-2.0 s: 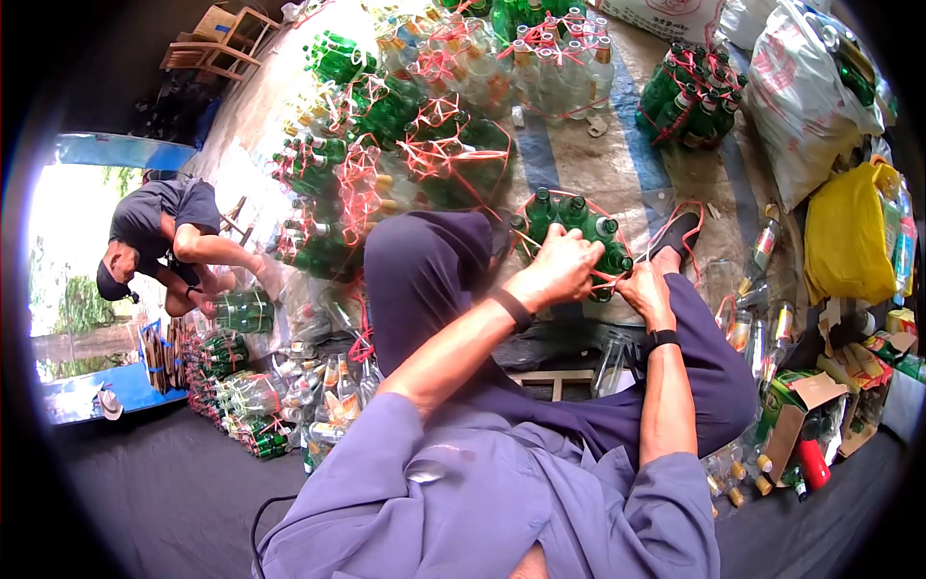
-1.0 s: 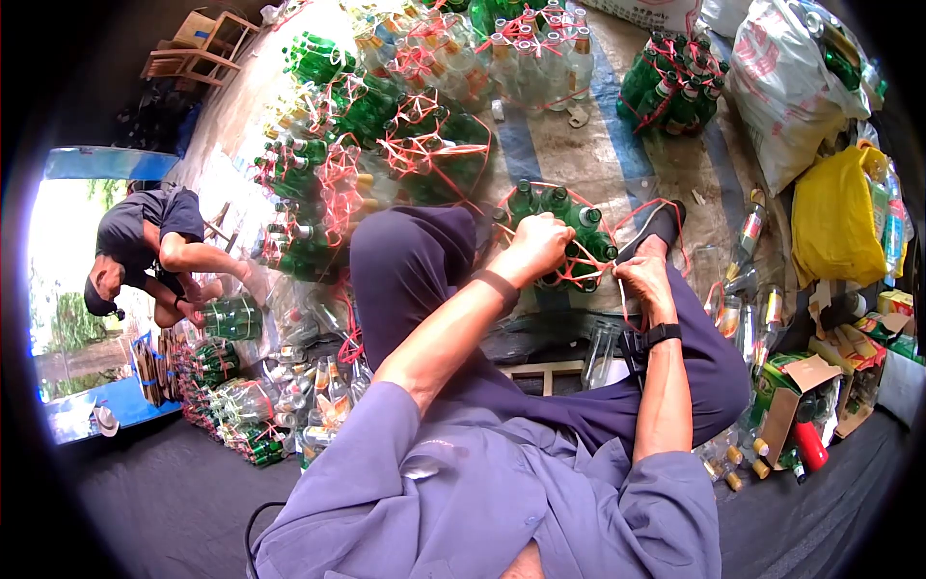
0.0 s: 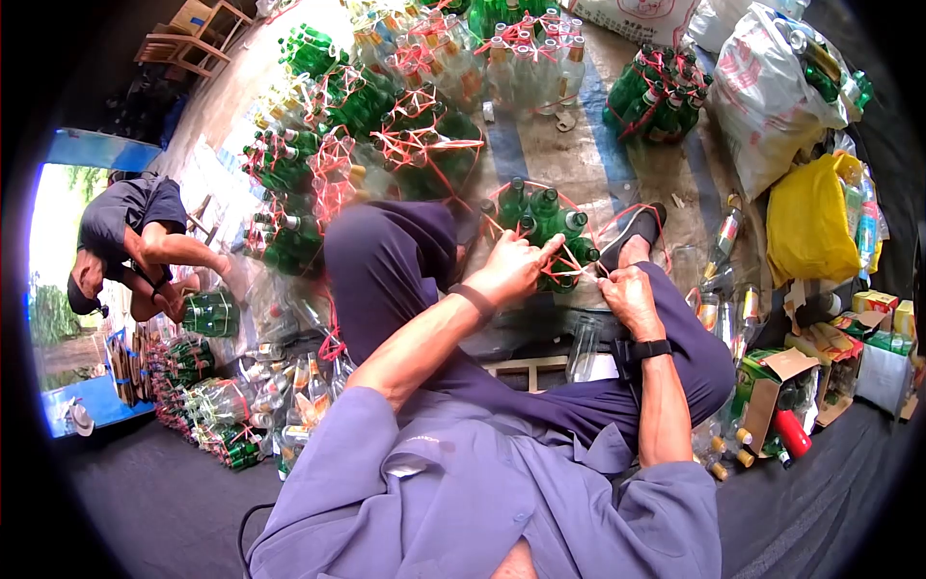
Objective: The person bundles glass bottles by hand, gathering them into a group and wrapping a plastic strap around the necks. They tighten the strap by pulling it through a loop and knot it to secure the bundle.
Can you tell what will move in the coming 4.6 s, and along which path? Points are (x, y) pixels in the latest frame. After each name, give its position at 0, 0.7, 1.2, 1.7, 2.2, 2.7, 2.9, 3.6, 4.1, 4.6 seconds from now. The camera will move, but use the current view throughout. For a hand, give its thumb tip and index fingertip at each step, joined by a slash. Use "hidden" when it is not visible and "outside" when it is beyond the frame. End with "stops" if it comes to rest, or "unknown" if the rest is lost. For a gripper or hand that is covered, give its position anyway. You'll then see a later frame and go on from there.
red plastic strap: (584, 271) (585, 279) (591, 277) (598, 283) (601, 281) (593, 251) (587, 243) stops
left hand: (531, 268)/(559, 232) (575, 285)/(564, 235) (571, 275)/(561, 241) (568, 274)/(561, 244) (566, 270)/(560, 250) (567, 271)/(561, 253) (568, 270)/(563, 247) (575, 271)/(579, 246) (574, 264)/(579, 252) (574, 260)/(577, 251)
right hand: (603, 275)/(607, 282) (601, 277)/(605, 281) (607, 276)/(613, 279) (615, 286)/(621, 289) (615, 281)/(623, 284) (601, 232)/(609, 239) (592, 234)/(597, 235) (575, 249)/(584, 247) (575, 247)/(585, 251) (584, 244)/(586, 242)

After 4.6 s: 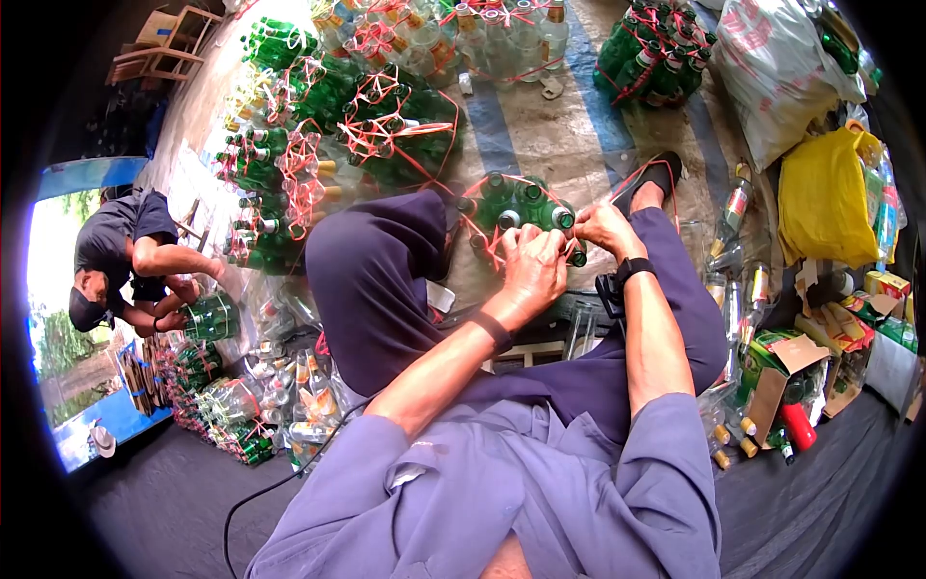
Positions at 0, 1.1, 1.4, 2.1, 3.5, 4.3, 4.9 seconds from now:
red plastic strap: (572, 236) (560, 249) (558, 248) (561, 241) (583, 224) (554, 197) (549, 202)
left hand: (559, 254)/(562, 245) (531, 259)/(529, 248) (525, 249)/(525, 243) (529, 250)/(535, 236) (555, 268)/(574, 243) (550, 272)/(572, 245) (550, 234)/(545, 219)
right hand: (573, 230)/(576, 226) (580, 230)/(585, 226) (579, 225)/(581, 227) (580, 218)/(584, 216) (584, 204)/(600, 210) (555, 180)/(557, 179) (550, 192)/(564, 189)

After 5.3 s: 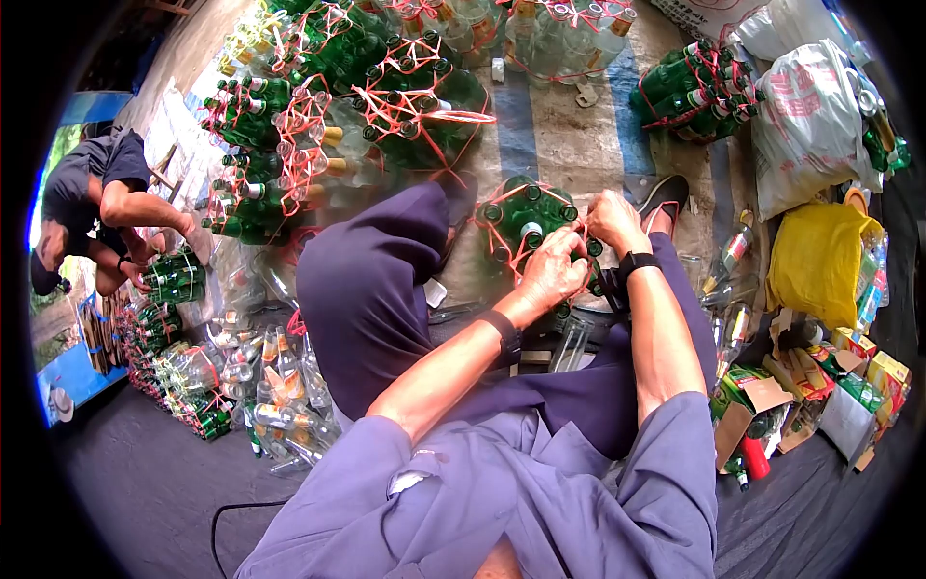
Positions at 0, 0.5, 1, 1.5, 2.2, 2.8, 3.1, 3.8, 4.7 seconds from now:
red plastic strap: (580, 227) (579, 227) (571, 245) (570, 254) (573, 260) (574, 260) (574, 260) (567, 252) (560, 236)
left hand: (582, 262)/(580, 252) (581, 256)/(581, 249) (554, 259)/(548, 257) (555, 282)/(550, 277) (566, 288)/(557, 285) (558, 293)/(555, 292) (552, 289)/(551, 288) (547, 274)/(541, 272) (520, 233)/(515, 230)

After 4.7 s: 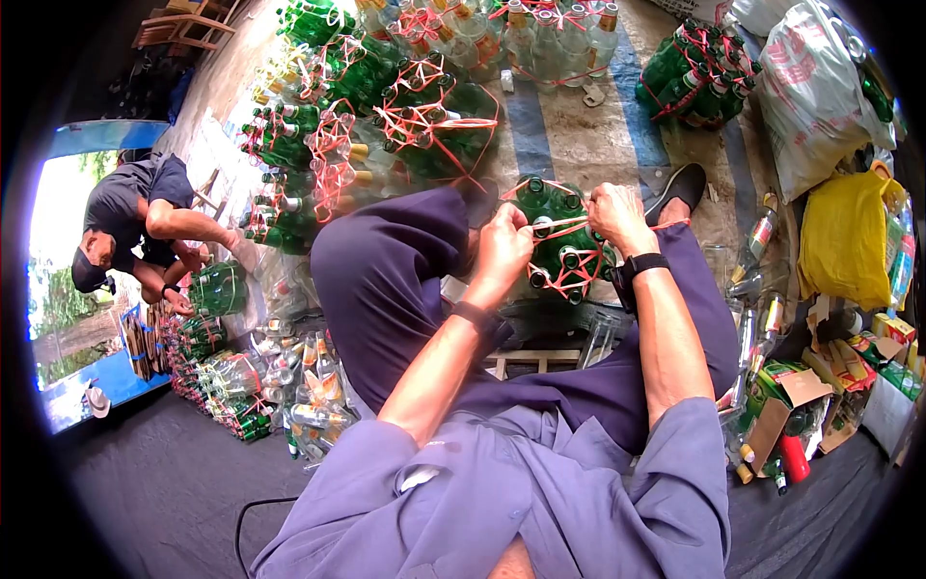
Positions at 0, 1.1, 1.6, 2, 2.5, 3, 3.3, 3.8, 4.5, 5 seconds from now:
bundle of green glass bottles: (554, 239) (555, 238) (556, 239) (552, 238) (552, 234) (552, 237) (553, 237) (548, 236) (549, 248) (534, 248)
red plastic strap: (567, 224) (591, 206) (589, 200) (602, 212) (602, 202) (566, 223) (558, 222) (549, 232) (512, 283) (521, 294)
left hand: (526, 223)/(521, 221) (570, 255)/(602, 218) (585, 266)/(599, 220) (585, 263)/(593, 214) (578, 264)/(590, 210) (523, 258)/(499, 254) (533, 259)/(506, 249) (520, 246)/(507, 226) (542, 212)/(560, 188) (503, 162)/(515, 154)
right hand: (589, 197)/(599, 204) (602, 190)/(613, 194) (597, 190)/(607, 196) (609, 177)/(619, 183) (602, 168)/(616, 175) (587, 199)/(586, 198) (578, 209)/(574, 208) (567, 224)/(564, 225) (518, 291)/(514, 295) (528, 318)/(528, 316)

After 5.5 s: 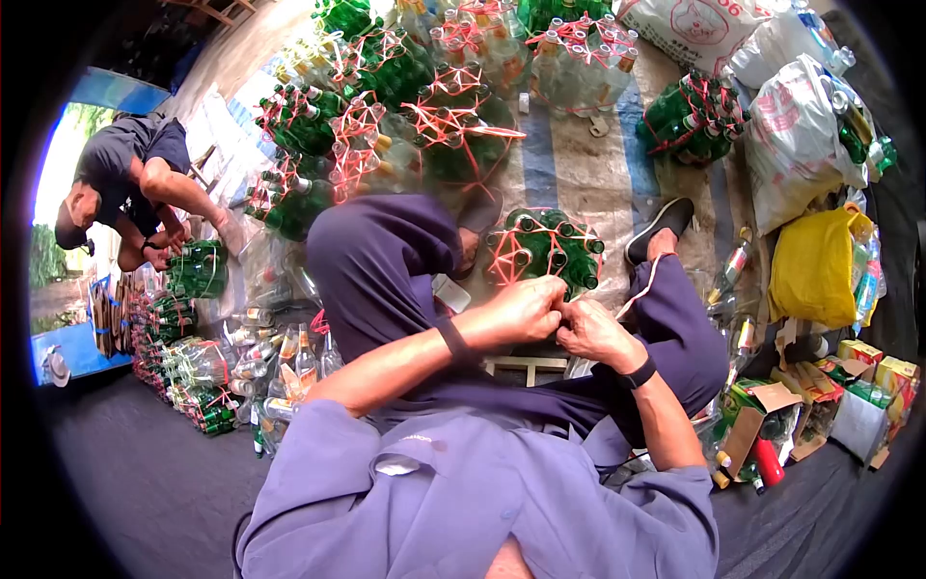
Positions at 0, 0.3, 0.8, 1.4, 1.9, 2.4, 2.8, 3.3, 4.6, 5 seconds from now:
red plastic strap: (563, 301) (567, 309) (576, 314) (559, 312) (560, 304) (560, 304) (560, 303) (564, 290) (581, 293) (581, 290)
left hand: (556, 308)/(553, 302) (561, 329)/(563, 320) (567, 341)/(568, 334) (565, 358)/(566, 351) (576, 348)/(575, 342) (548, 292)/(569, 253) (549, 284)/(569, 251) (558, 291)/(569, 250) (557, 278)/(571, 246) (564, 279)/(580, 265)
right hand: (563, 323)/(565, 320) (569, 326)/(563, 322) (578, 323)/(573, 331) (564, 300)/(559, 311) (560, 300)/(558, 306) (562, 301)/(562, 309) (563, 303)/(559, 313) (568, 284)/(564, 293) (595, 292)/(593, 291) (578, 283)/(591, 293)

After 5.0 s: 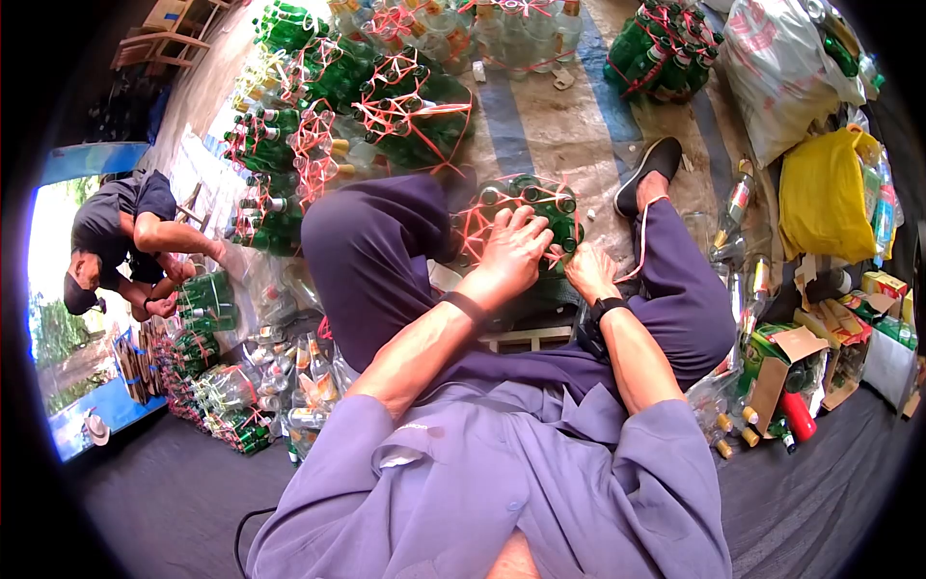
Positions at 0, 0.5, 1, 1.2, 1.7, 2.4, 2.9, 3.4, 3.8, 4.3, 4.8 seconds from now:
left hand: (535, 249)/(549, 231) (538, 254)/(557, 248) (539, 255)/(556, 243) (537, 256)/(552, 247) (540, 256)/(546, 248) (545, 248)/(541, 243) (533, 239)/(536, 234) (520, 224)/(524, 219) (522, 203)/(521, 203) (520, 208)/(517, 208) (529, 212)/(522, 210)
right hand: (559, 248)/(577, 256) (559, 250)/(573, 255) (559, 251)/(574, 254) (557, 248)/(575, 254) (551, 245)/(574, 254) (551, 244)/(576, 252) (554, 257)/(578, 256) (568, 260)/(582, 266) (571, 257)/(575, 262) (576, 254)/(580, 257) (582, 252)/(590, 254)

